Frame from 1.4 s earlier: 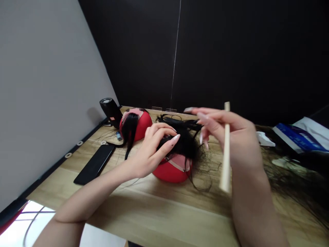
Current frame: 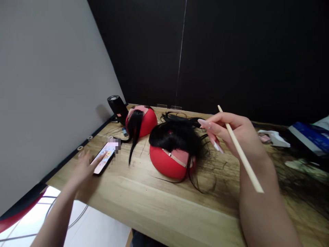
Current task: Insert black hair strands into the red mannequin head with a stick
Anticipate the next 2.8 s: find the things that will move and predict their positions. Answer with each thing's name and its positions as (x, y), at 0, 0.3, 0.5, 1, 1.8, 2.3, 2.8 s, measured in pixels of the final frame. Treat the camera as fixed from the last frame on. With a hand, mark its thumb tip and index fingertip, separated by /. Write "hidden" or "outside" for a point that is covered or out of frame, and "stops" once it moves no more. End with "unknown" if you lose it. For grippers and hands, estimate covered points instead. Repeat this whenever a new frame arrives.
wooden stick: (239, 149) (246, 159) (248, 160) (256, 164) (239, 154) (234, 150) (215, 163)
left hand: (103, 153)/(93, 151) (97, 158)/(86, 154) (98, 160)/(88, 155) (98, 163)/(86, 153) (96, 165)/(87, 154) (97, 165)/(88, 155) (119, 141)/(117, 126)
right hand: (202, 127)/(203, 133) (200, 130)/(203, 136) (201, 129)/(203, 136) (203, 126)/(205, 132) (200, 128)/(200, 133) (199, 127)/(199, 131) (187, 141)/(185, 145)

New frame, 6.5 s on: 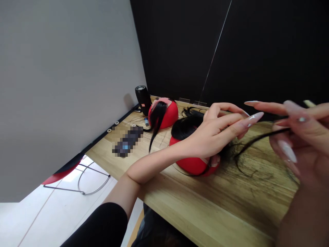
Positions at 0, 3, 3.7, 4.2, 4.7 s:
wooden stick: hidden hidden (319, 108) (306, 107) (295, 168)
lock of black hair strands: hidden (267, 133) (284, 135) (280, 130) (230, 168)
left hand: (246, 124)/(243, 140) (257, 126)/(259, 140) (147, 142)/(143, 134) (140, 142)/(134, 136) (185, 144)/(188, 132)

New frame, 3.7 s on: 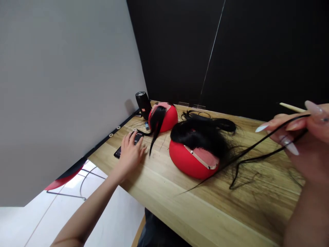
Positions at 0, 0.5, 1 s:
wooden stick: (297, 110) (283, 109) (279, 166)
lock of black hair strands: (270, 135) (264, 130) (222, 168)
left hand: (147, 146)/(143, 138) (140, 146)/(135, 140) (182, 146)/(184, 135)
right hand: (297, 117)/(288, 126) (285, 118)/(279, 121) (237, 131)/(231, 133)

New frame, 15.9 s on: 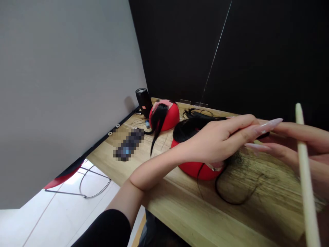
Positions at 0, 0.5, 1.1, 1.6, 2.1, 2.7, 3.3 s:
wooden stick: hidden (284, 113) (309, 115) (295, 119) (287, 120) (280, 122) (275, 121)
lock of black hair strands: (263, 137) (277, 158) (288, 160) (274, 166) (267, 168) (261, 169) (259, 167)
left hand: (265, 127)/(273, 141) (265, 127)/(279, 131) (145, 145)/(143, 138) (135, 151)/(129, 141) (136, 150)/(129, 142) (135, 150)/(127, 143) (129, 158)/(121, 149)

